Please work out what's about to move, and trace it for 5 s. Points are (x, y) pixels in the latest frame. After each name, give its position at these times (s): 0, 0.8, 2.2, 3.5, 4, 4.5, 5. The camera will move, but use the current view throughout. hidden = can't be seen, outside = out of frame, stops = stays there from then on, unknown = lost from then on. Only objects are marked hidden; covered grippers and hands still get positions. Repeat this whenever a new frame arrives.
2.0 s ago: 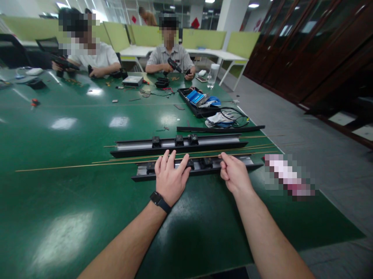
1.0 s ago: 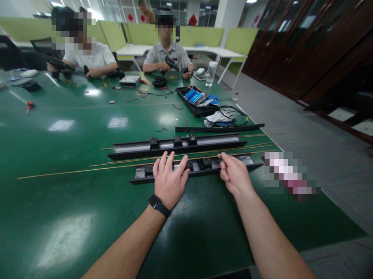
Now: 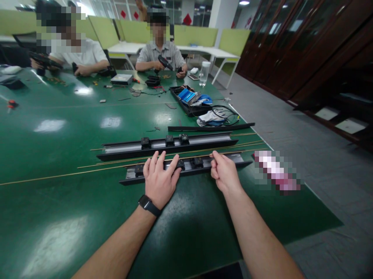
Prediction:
long thin brass rod: (128, 166) (127, 166) (140, 165) stops

